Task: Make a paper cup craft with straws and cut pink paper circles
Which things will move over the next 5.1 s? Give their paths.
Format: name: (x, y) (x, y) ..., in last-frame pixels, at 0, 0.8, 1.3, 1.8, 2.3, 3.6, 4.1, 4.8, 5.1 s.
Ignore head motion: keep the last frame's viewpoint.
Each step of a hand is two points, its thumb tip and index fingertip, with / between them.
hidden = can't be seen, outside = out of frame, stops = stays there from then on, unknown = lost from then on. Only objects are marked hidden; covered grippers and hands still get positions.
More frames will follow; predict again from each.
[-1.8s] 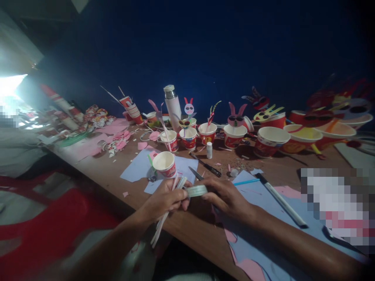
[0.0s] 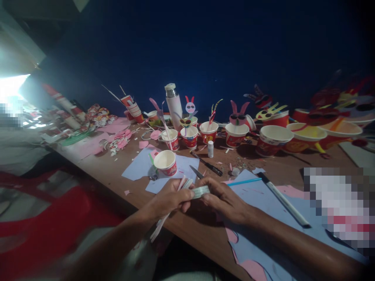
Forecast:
roll of clear tape: (200, 192) (200, 192) (199, 194) (199, 196) (199, 197) (201, 201) (202, 204) (200, 208) (200, 208)
bunch of white and pink straws: (168, 211) (167, 210) (167, 210) (184, 196) (181, 196) (187, 200) (184, 200) (183, 203) (183, 204)
left hand: (193, 193)/(194, 196) (192, 191)/(197, 192) (196, 198)/(195, 194) (201, 201)/(198, 201) (196, 199)/(196, 198) (202, 209)/(194, 211) (199, 213)/(193, 212) (196, 217)/(192, 216) (197, 216)/(192, 215)
right hand: (204, 198)/(198, 193) (204, 198)/(201, 197) (207, 197)/(203, 201) (205, 197)/(205, 203) (206, 199)/(202, 204) (208, 205)/(208, 212) (211, 207)/(203, 214) (210, 213)/(205, 219) (208, 213)/(205, 220)

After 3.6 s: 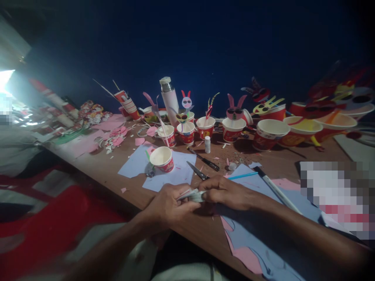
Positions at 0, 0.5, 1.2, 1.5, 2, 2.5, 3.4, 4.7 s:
roll of clear tape: (197, 197) (198, 199) (197, 204) (196, 203) (198, 206) (197, 205) (196, 202) (200, 207)
bunch of white and pink straws: (183, 196) (180, 196) (179, 200) (179, 201) (178, 204) (179, 203) (184, 201) (183, 206)
left hand: (198, 204)/(190, 207) (195, 209)/(189, 208) (193, 213)/(188, 212) (194, 212)/(188, 211) (192, 216)/(188, 213) (194, 216)/(189, 213) (199, 212)/(193, 212) (199, 219)/(190, 216)
right hand: (205, 200)/(204, 208) (207, 202)/(200, 210) (206, 209)/(201, 214) (204, 208)/(201, 215) (207, 206)/(201, 215) (205, 205)/(203, 215) (203, 204)/(209, 213) (204, 203)/(202, 220)

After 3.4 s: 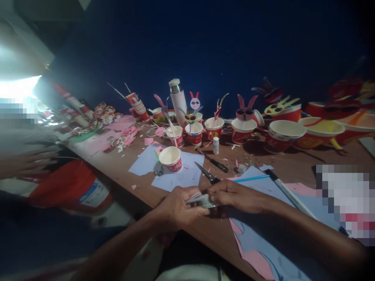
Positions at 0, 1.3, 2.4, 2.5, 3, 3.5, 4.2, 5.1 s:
roll of clear tape: (204, 201) (208, 206) (203, 195) (204, 196) (201, 191) (201, 187) (202, 185) (206, 175)
bunch of white and pink straws: (192, 199) (192, 204) (171, 203) (171, 204) (171, 199) (181, 185) (172, 200) (173, 206)
left hand: (207, 211)/(201, 211) (207, 218)/(199, 214) (194, 194)/(199, 190) (196, 193)/(198, 191) (189, 188)/(190, 190) (192, 188)/(190, 192) (192, 183)/(192, 186) (184, 175)/(183, 176)
right hand: (212, 203)/(218, 212) (213, 203)/(210, 219) unknown

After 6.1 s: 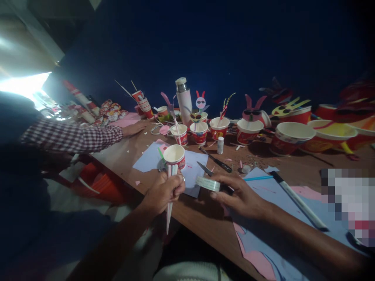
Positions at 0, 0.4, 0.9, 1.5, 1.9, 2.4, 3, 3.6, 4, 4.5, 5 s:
roll of clear tape: (208, 184) (207, 188) (207, 198) (204, 199) (204, 200) (204, 200) (204, 193) (205, 186) (203, 189) (205, 183) (210, 183)
bunch of white and pink straws: (171, 198) (171, 198) (176, 198) (179, 201) (178, 204) (177, 205) (175, 202) (179, 185) (176, 197) (179, 203) (188, 213)
left hand: (182, 176)/(178, 187) (190, 184)/(192, 178) (199, 192)/(201, 193) (193, 196)/(200, 197) (197, 195)/(198, 196) (195, 194)/(199, 196) (191, 183)/(195, 184) (195, 185)/(194, 187) (193, 185)/(192, 187) (191, 180)/(189, 183) (187, 178)/(187, 180)
right hand: (211, 195)/(205, 189) (211, 199)/(206, 194) (208, 205)/(207, 204) (206, 207)/(203, 206) (206, 208)/(203, 208) (206, 208)/(204, 209) (208, 201)/(204, 200) (212, 193)/(209, 189) (209, 195)/(206, 192) (207, 192)/(203, 189) (223, 182)/(210, 191)

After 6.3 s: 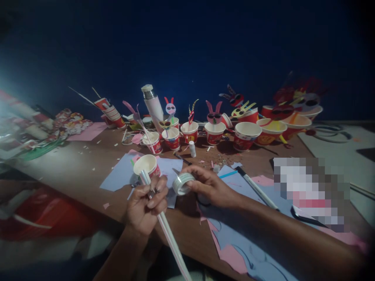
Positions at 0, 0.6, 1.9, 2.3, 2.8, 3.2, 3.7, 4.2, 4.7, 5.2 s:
roll of clear tape: (183, 183) (177, 184) (188, 188) (190, 184) (196, 199) (195, 207) (198, 211) (187, 210) (190, 216) (189, 207)
bunch of white and pink straws: (163, 221) (168, 217) (172, 213) (158, 201) (156, 204) (157, 206) (159, 204) (155, 207) stops
left hand: (151, 187)/(150, 190) (165, 182)/(163, 186) (177, 173)/(180, 178) (172, 168)/(173, 172) (181, 179)/(181, 174) (185, 183)/(185, 179) (183, 176)/(181, 179) (180, 175)/(180, 180) (179, 173)/(180, 179) (176, 177)/(178, 177)
right hand: (188, 183)/(182, 177) (189, 187)/(180, 170) (189, 178)/(184, 182) (190, 165)/(186, 173) (186, 174)/(191, 188) (185, 180)/(193, 197) (183, 186)/(195, 200) (181, 190)/(185, 202) (181, 194)/(181, 205) (183, 183)/(182, 196)

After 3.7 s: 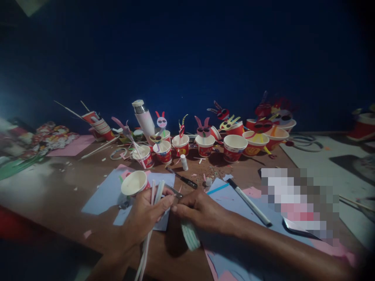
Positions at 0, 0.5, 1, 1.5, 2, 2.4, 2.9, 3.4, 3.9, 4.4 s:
roll of clear tape: (190, 236) (179, 236) (182, 243) (180, 232) (185, 226) (181, 223) (164, 200) (163, 206) (166, 203) (167, 206)
bunch of white and pink straws: (148, 231) (144, 236) (145, 236) (144, 237) (153, 233) (153, 230) (144, 225) (140, 229) (142, 229) (145, 226)
black-handled scissors: (178, 194) (178, 194) (178, 194) (178, 194) (178, 194) (178, 194) (178, 194) (183, 198) (188, 195) (200, 199)
left hand: (174, 196)/(172, 199) (171, 194)/(171, 200) (170, 192)/(172, 198) (167, 197)/(169, 196) (177, 195)/(175, 196) (174, 191)/(173, 195) (158, 185)/(160, 191) (157, 188)/(158, 197) (164, 190)/(165, 196) (169, 192)/(169, 194)
right hand: (174, 208)/(188, 222) (172, 211)/(177, 225) (172, 217)/(172, 229) (174, 204)/(173, 218) (176, 199)/(173, 217) (172, 199)/(172, 215) (177, 190)/(171, 186) (192, 205)/(194, 201) (196, 200)/(193, 199) (205, 211)/(194, 195)

